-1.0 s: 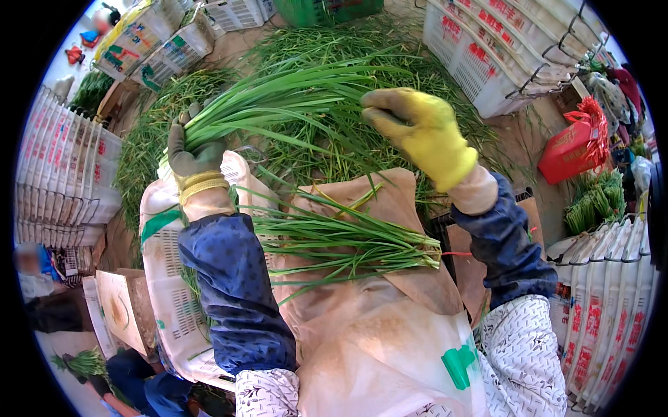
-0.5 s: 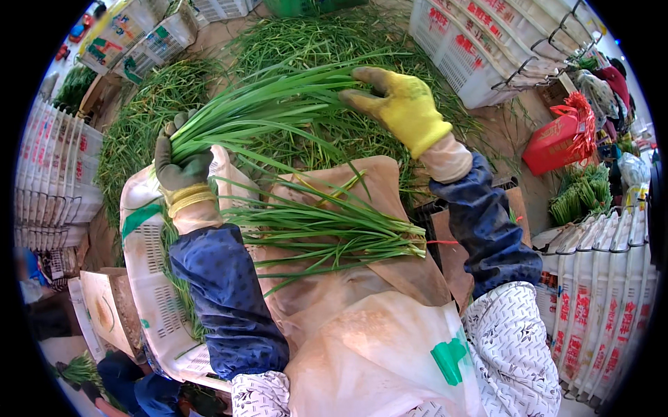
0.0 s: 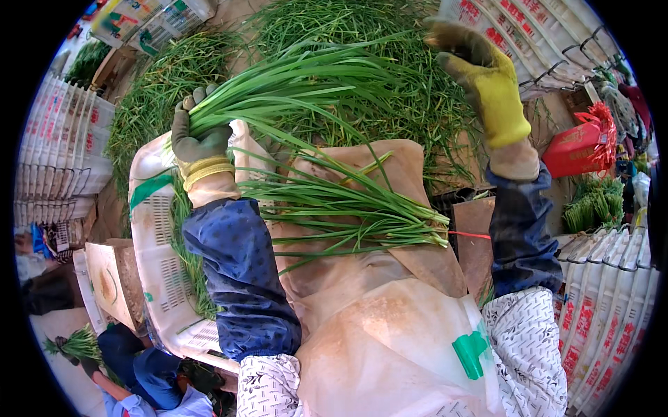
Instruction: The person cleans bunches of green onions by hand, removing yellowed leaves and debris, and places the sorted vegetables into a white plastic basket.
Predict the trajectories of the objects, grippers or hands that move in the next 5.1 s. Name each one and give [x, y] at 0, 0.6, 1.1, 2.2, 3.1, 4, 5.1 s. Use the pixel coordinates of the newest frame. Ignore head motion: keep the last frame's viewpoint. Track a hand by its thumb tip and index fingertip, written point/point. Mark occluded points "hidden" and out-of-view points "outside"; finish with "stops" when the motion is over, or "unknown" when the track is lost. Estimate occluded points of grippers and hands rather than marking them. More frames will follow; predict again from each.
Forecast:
bunch of long green onions: [280, 85] [282, 98] [274, 94] [286, 97] [274, 100] [271, 63] hidden
left hand: [180, 114]/[183, 100] [189, 111]/[195, 103] [178, 124]/[182, 117] [179, 115]/[184, 113] [163, 115]/[167, 114] [160, 77]/[169, 67] [263, 70]/[261, 64]
right hand: [443, 47]/[432, 32] [329, 103]/[331, 83] [363, 68]/[357, 55] [369, 224]/[370, 208] [491, 66]/[460, 47] [362, 73]/[365, 75] [271, 65]/outside

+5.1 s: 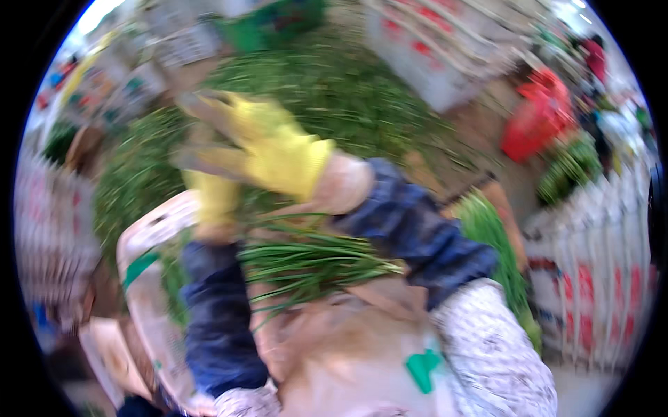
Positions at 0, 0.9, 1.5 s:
bunch of long green onions: hidden [524, 209] [481, 226]
left hand: [203, 156]/[200, 150] [193, 188]/[192, 157] [409, 234]/[439, 189]
right hand: [191, 175]/[196, 107] [528, 240]/[537, 223] [481, 243]/[496, 226]

